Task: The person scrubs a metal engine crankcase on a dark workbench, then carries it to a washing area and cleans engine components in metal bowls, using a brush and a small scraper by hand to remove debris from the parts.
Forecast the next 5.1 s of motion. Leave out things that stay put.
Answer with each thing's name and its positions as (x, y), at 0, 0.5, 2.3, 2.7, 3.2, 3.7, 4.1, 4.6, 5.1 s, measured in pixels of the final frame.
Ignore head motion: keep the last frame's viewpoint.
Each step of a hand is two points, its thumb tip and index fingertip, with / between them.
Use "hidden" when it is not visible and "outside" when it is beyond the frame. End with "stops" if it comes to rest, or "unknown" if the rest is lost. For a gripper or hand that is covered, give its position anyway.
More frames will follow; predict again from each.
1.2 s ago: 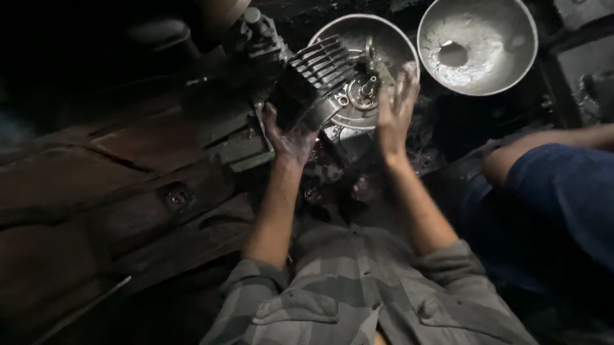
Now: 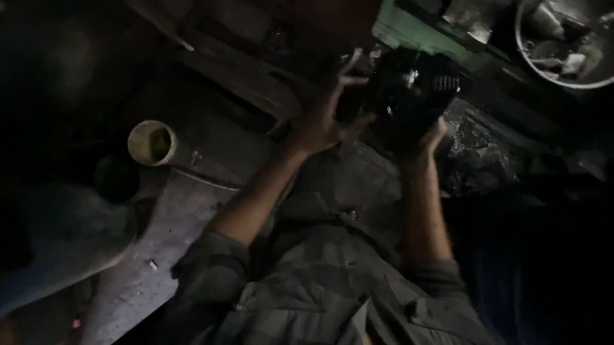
black finned engine cylinder block: (414, 96) (275, 135) hidden hidden hidden hidden hidden hidden hidden
silver finned cylinder head: hidden hidden hidden hidden outside outside (412, 288) (374, 122) (390, 49)
left hand: (373, 116)/(370, 80) (253, 157)/(263, 117) (261, 149)/(266, 151) (284, 168)/(278, 171) (372, 217)/(364, 208) (425, 291)/(422, 284) (421, 244)/(408, 253) (349, 124)/(362, 141) (385, 68)/(397, 78)
right hand: (435, 100)/(408, 90) (288, 100)/(294, 106) (362, 207)/(369, 203) (373, 237)/(376, 242) outside outside (429, 318)/(424, 313) (436, 105)/(445, 113) (582, 61)/(596, 44)

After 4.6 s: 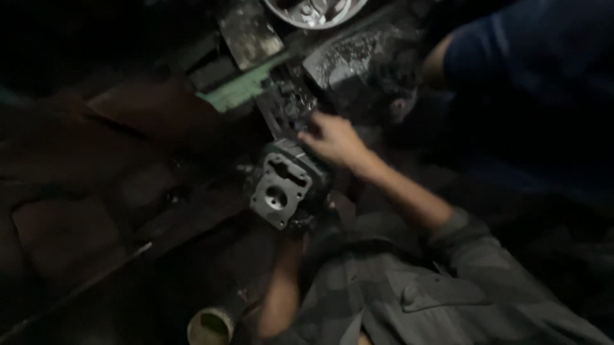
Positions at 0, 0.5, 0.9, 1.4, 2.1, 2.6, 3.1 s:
silver finned cylinder head: (287, 186) (228, 145) (236, 62) outside outside outside outside
left hand: (277, 209)/(299, 199) (243, 156)/(259, 141) (214, 75)/(229, 61) outside outside outside outside
right hand: (302, 135)/(314, 127) outside outside outside outside outside outside

